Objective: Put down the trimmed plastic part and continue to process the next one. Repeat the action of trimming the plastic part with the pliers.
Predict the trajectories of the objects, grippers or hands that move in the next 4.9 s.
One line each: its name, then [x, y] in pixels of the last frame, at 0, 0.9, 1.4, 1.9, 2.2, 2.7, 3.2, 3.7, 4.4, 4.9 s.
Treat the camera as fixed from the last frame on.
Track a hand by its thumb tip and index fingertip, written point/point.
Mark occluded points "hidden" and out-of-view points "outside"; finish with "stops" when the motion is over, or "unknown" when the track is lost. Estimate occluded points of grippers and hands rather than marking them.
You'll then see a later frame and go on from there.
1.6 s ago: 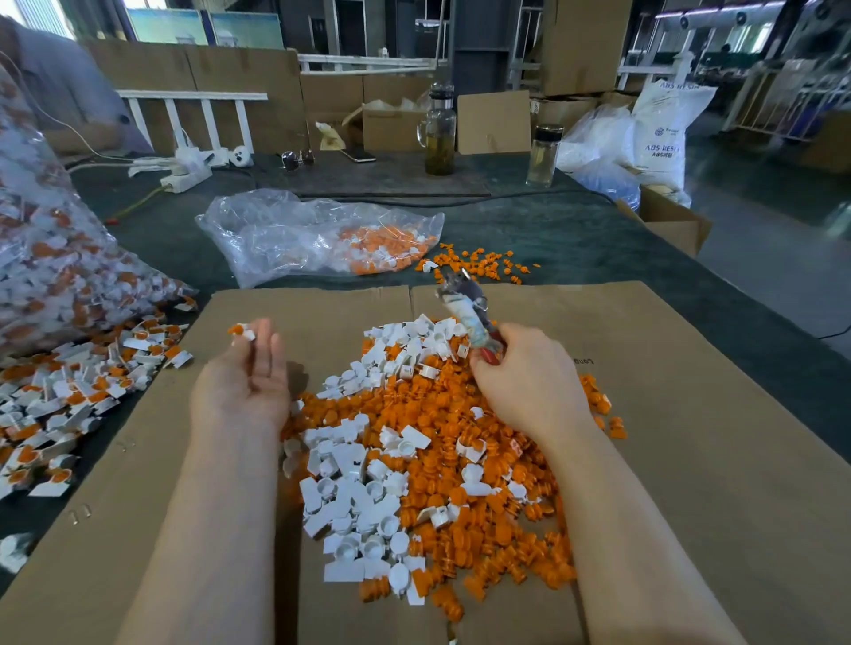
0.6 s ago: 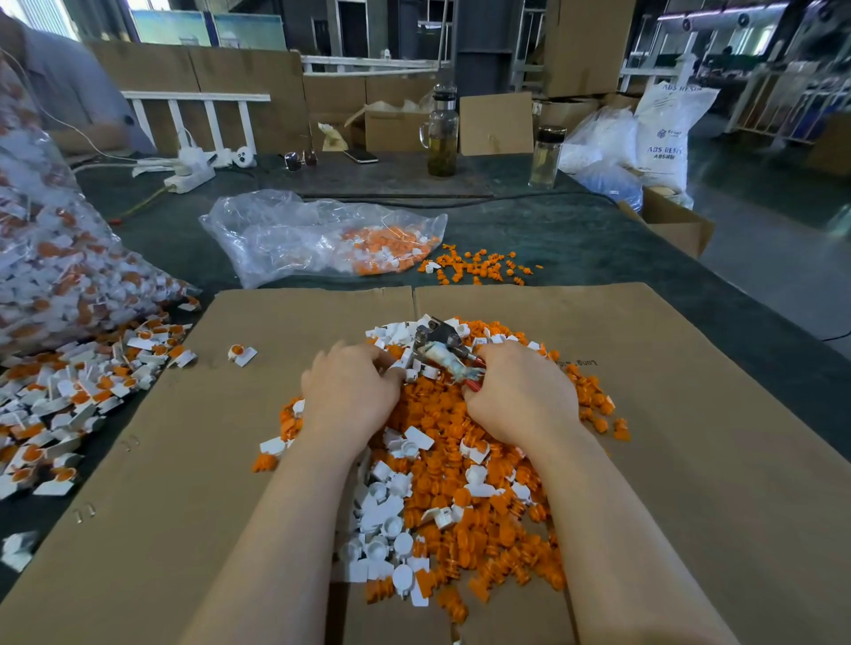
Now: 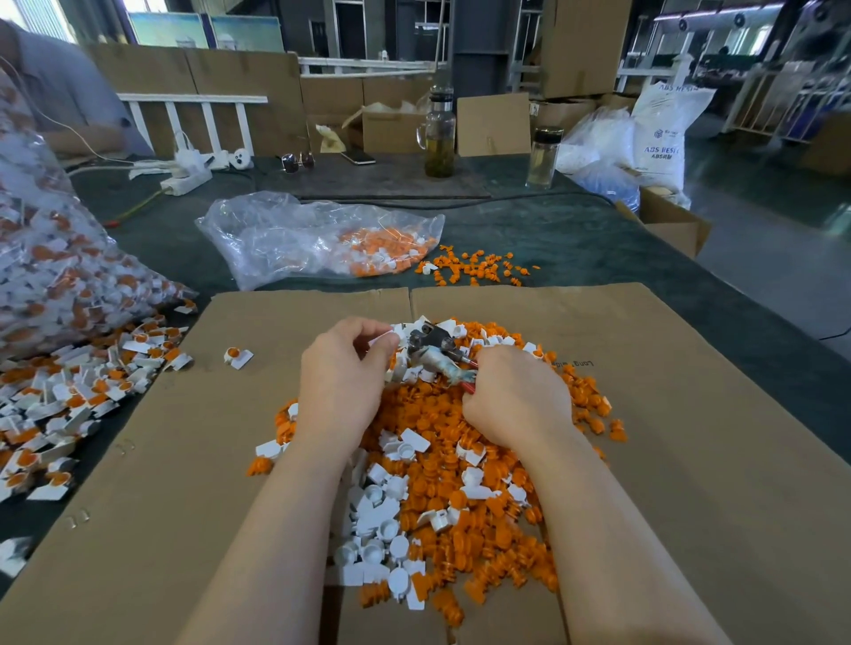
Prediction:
red-handled pliers with taped grip: [440, 359] [445, 303] [457, 290] [465, 284] [460, 286] [463, 286] [456, 289] [474, 283] [461, 296] [438, 337]
small white and orange plastic part: [384, 340] [416, 332] [418, 327] [418, 321] [427, 321] [434, 325] [433, 327] [431, 318] [407, 311] [383, 302]
left hand: [390, 328]/[393, 326] [432, 337]/[428, 331] [428, 334]/[424, 328] [423, 329]/[418, 324] [435, 323]/[431, 315] [439, 335]/[443, 321] [435, 341]/[443, 328] [433, 327]/[431, 316] [411, 315]/[404, 312] [388, 309]/[384, 306]
right hand: [471, 384]/[482, 387] [441, 342]/[442, 350] [440, 328]/[441, 336] [441, 321]/[454, 321] [441, 326]/[455, 325] [443, 326]/[454, 320] [442, 331]/[449, 323] [440, 321]/[452, 321] [442, 351]/[437, 338] [432, 392]/[423, 375]

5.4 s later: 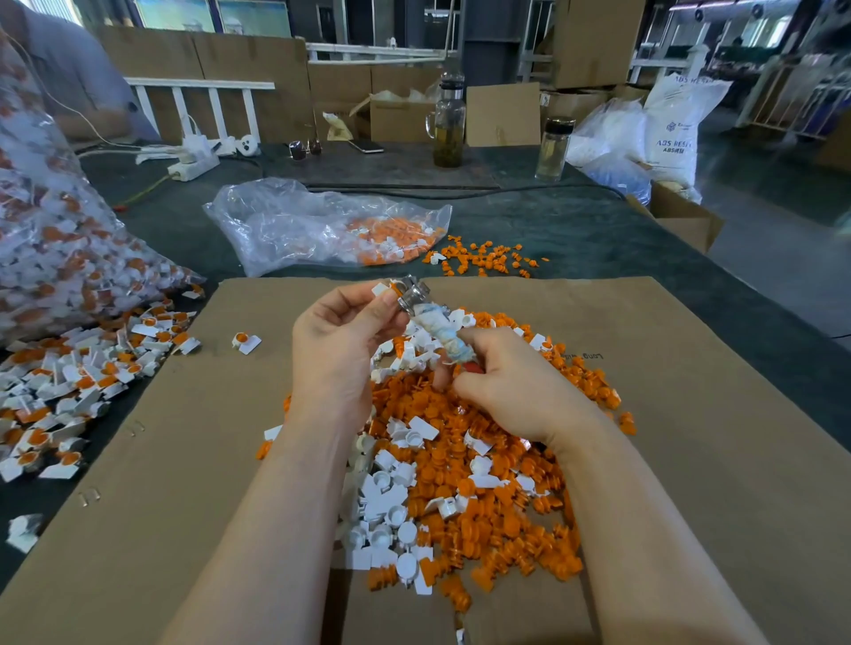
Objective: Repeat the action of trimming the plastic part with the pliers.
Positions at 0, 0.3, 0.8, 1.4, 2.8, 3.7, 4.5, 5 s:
red-handled pliers with taped grip: [440, 327] [449, 317] [487, 321] [448, 345] [476, 290] [488, 273] [498, 263] [497, 268]
small white and orange plastic part: [387, 289] [329, 299] [203, 326] hidden hidden hidden hidden hidden
small white and orange plastic part: hidden hidden hidden hidden [409, 327] [434, 310] [436, 305] [455, 318]
left hand: [395, 299]/[391, 293] [339, 303]/[344, 301] [204, 329]/[201, 327] [408, 356]/[395, 333] [424, 329]/[401, 326] [438, 319]/[431, 320] [437, 311]/[431, 310] [453, 325]/[458, 320]
right hand: [447, 375]/[435, 381] [449, 359]/[453, 363] [489, 352]/[502, 366] [453, 366]/[469, 358] [448, 324]/[467, 321] [456, 315]/[458, 299] [461, 307]/[478, 297] [467, 311]/[481, 300]

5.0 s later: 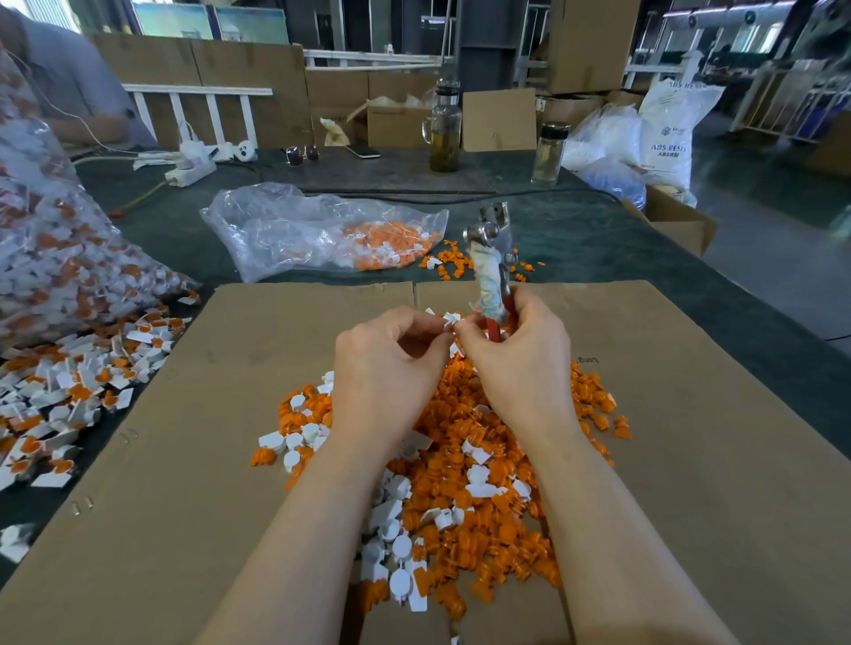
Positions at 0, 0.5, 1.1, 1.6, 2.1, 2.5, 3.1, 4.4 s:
red-handled pliers with taped grip: [491, 273] [486, 266] [471, 269] [455, 318] [448, 331] [439, 330] [461, 317] [463, 302]
small white and orange plastic part: [449, 323] [439, 311] [438, 314] [403, 299] [397, 295] [389, 295] [203, 341] [204, 320]
left hand: [448, 330]/[453, 325] [441, 319]/[433, 315] [437, 318]/[433, 320] [404, 303]/[404, 305] [397, 300]/[401, 303] [393, 301]/[397, 304] [211, 351]/[211, 334] [382, 313]/[385, 322]
right hand: [461, 316]/[475, 304] [454, 310]/[468, 292] [447, 316]/[462, 291] [441, 366]/[446, 352] [448, 381]/[437, 378] [450, 378]/[437, 383] [465, 355]/[480, 363] [451, 333]/[471, 342]

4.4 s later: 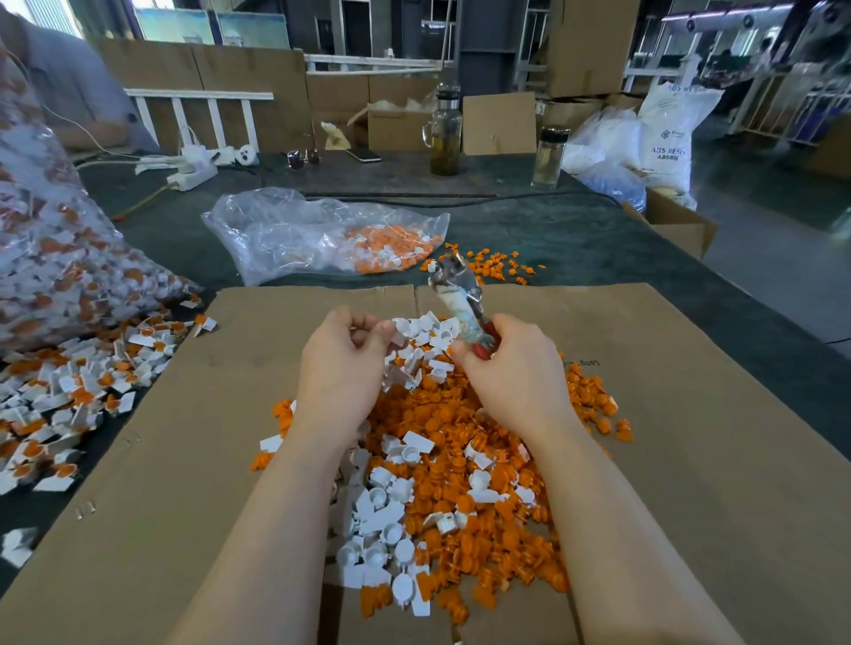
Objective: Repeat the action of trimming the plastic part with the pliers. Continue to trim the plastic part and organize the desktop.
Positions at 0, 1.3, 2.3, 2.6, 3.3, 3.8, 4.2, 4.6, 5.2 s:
red-handled pliers with taped grip: [464, 306] [474, 280] [474, 280] [470, 282] [467, 298] [450, 331] [441, 332] [446, 327] [464, 337]
small white and orange plastic part: [395, 338] [424, 314] [442, 318] [444, 319] [413, 305] [399, 296] [393, 295] [329, 297] [245, 328]
left hand: [384, 317]/[386, 325] [431, 323]/[421, 320] [450, 325]/[449, 323] [448, 324]/[445, 324] [412, 306]/[408, 314] [399, 301]/[401, 308] [395, 300]/[395, 308] [334, 303]/[340, 303] [208, 330]/[209, 322]
right hand: [453, 337]/[472, 346] [451, 314]/[460, 315] [455, 322]/[468, 323] [449, 322]/[459, 325] [456, 351]/[457, 340] [446, 384]/[438, 371] [444, 382]/[435, 382] [441, 365]/[454, 370] [466, 365]/[485, 374]

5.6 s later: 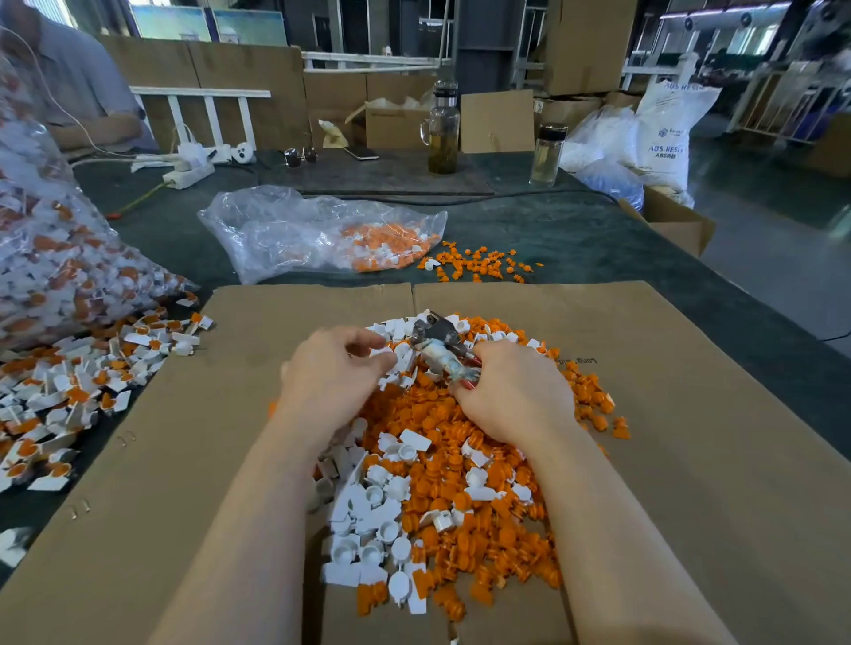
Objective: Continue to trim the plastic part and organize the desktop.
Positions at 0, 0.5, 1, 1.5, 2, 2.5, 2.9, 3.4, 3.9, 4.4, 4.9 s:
red-handled pliers with taped grip: [443, 354] [457, 333] [471, 302] [474, 296] [476, 311] [444, 356] [448, 349] [463, 312] [458, 289] stops
small white and orange plastic part: hidden hidden [401, 328] [398, 324] [385, 322] [389, 323] [398, 323] [401, 320] [423, 321] [430, 320] [436, 323]
left hand: [394, 349]/[389, 343] [404, 362]/[399, 360] [406, 324]/[422, 308] [429, 315]/[404, 333] [388, 305]/[380, 321] [390, 309]/[386, 320] [397, 313]/[391, 321] [407, 322]/[400, 325] [425, 333]/[415, 331] [435, 324]/[428, 322] [441, 332]/[438, 324]
right hand: [447, 373]/[470, 367] [455, 361]/[473, 361] [458, 337]/[465, 345] [452, 330]/[467, 321] [470, 342]/[479, 348] [459, 377]/[469, 369] [459, 372]/[476, 367] [459, 344]/[469, 346] [436, 328]/[450, 313] [443, 324]/[451, 303] [444, 326]/[457, 312]

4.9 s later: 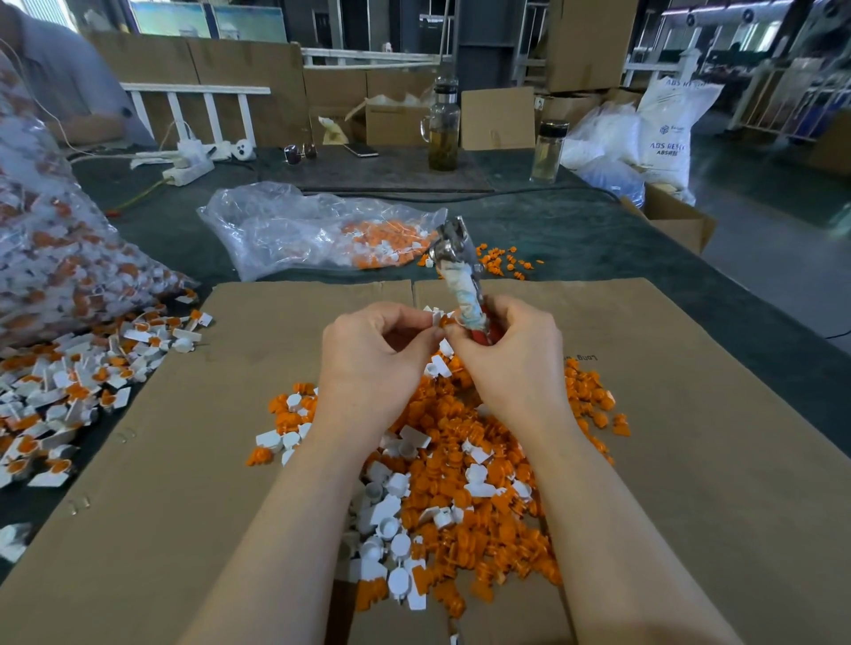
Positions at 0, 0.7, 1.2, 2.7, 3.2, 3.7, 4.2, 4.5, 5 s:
red-handled pliers with taped grip: [463, 279] [458, 279] [451, 309] [461, 310] [424, 316] [404, 304] [487, 320] [478, 332] [467, 334]
small white and orange plastic part: [436, 318] [434, 315] [401, 298] [196, 344] [223, 345] stops
small white plastic part: hidden hidden hidden hidden hidden hidden hidden [373, 366] [402, 341]
left hand: [441, 328]/[438, 320] [440, 312]/[430, 317] [403, 302]/[399, 305] [198, 350]/[204, 340] [445, 339]/[449, 326] [430, 303]/[424, 300] [387, 372]/[374, 358] [379, 357]/[384, 352] [391, 335]/[411, 323]
right hand: [445, 322]/[458, 307] [448, 329]/[445, 304] [449, 363]/[444, 342] [462, 351]/[467, 356] [426, 361]/[436, 351] [424, 355]/[424, 319] [500, 362]/[516, 361] [500, 368]/[514, 369] [486, 367]/[500, 364]

